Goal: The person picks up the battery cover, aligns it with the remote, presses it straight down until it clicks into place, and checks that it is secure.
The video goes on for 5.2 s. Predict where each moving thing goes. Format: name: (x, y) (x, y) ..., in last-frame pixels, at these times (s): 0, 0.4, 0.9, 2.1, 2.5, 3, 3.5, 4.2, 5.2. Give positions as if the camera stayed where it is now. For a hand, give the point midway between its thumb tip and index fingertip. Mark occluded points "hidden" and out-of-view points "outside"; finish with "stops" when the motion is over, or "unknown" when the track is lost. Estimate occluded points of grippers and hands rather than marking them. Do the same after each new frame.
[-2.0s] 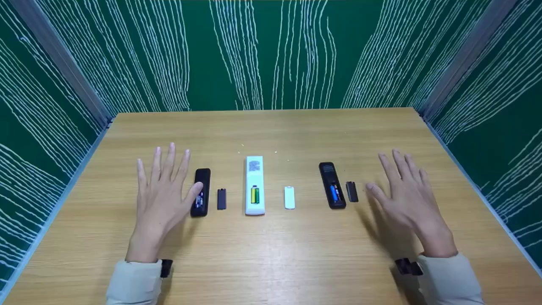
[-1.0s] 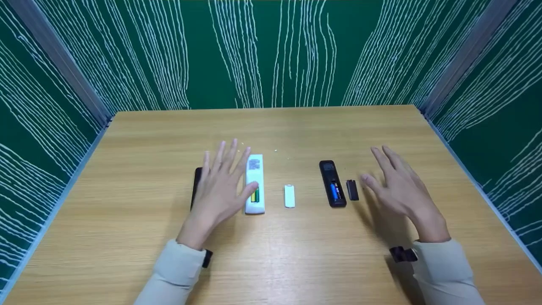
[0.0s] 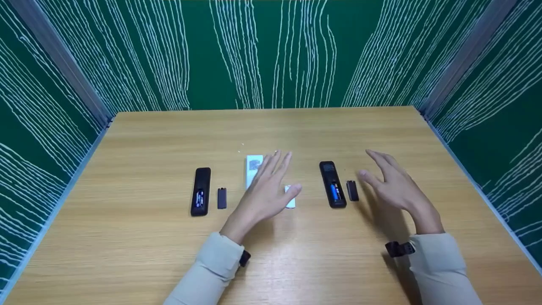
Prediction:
left hand: (306, 166) (318, 165) (328, 168) (340, 180) (343, 183) (342, 188) stops
right hand: (374, 158) (372, 158) (368, 161) (362, 172) (362, 174) (362, 176) (362, 176) (361, 178) (361, 182)

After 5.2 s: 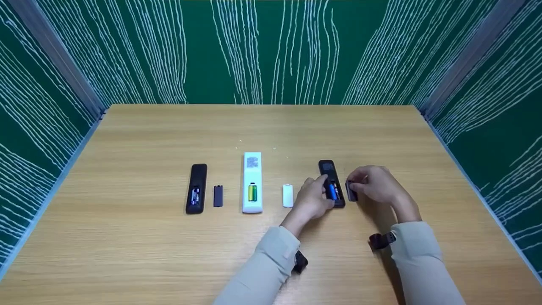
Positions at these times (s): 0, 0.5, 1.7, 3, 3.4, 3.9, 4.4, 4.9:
black battery cover: (351, 191) (352, 195) (350, 187) (339, 187) stops
right hand: (361, 182) (361, 186) (361, 176) (351, 176) stops

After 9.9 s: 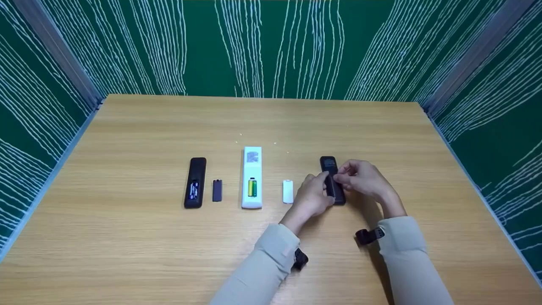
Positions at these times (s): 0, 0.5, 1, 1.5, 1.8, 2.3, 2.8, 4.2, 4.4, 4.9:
right hand: (348, 175) (348, 176) (348, 177) (348, 176) (348, 176) (351, 177) (351, 179) (351, 182) (352, 184) (352, 188)

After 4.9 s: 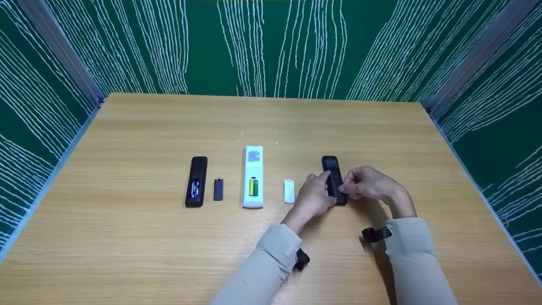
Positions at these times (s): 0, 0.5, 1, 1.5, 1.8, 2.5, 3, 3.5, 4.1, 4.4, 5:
left hand: (341, 183) (341, 183) (342, 183) (342, 183) (342, 183) (342, 183) (342, 183) (343, 182) (344, 167) (335, 159) (288, 156)
right hand: (354, 188) (354, 189) (354, 186) (353, 184) (353, 184) (354, 187) (354, 189) (354, 183) (355, 171) (355, 166) (342, 165)

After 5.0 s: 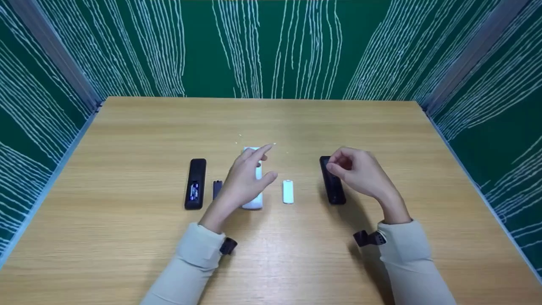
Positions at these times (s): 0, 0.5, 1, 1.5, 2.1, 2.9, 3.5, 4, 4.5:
left hand: (286, 157) (264, 161) (261, 167) (261, 171) (261, 170) (260, 177) (259, 181) stops
right hand: (339, 165) (323, 166) (312, 164) (304, 163) (303, 164) (301, 166) stops

